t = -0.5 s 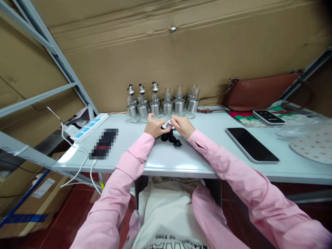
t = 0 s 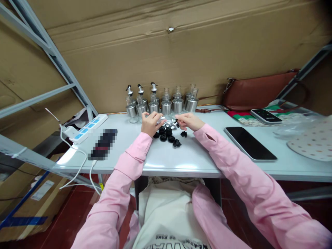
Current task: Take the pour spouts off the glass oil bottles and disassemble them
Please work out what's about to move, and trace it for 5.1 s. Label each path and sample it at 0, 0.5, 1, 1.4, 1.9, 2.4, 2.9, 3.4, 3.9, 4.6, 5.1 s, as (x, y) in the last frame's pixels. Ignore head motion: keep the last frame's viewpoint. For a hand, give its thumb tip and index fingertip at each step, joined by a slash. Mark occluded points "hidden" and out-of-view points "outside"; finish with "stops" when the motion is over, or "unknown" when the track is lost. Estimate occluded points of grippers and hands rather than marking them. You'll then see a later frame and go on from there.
small black spout piece: (176, 120) (183, 126) (186, 131) (185, 130) (183, 131) (182, 133) (182, 133) (181, 133) (182, 135) stops
right hand: (173, 117)/(181, 123) (184, 128)/(184, 128) (190, 136)/(188, 133) (185, 132)/(186, 131) (182, 132)/(186, 132) (186, 136)/(185, 133) (185, 135)/(185, 132) (178, 129)/(183, 133) (180, 135)/(184, 135) stops

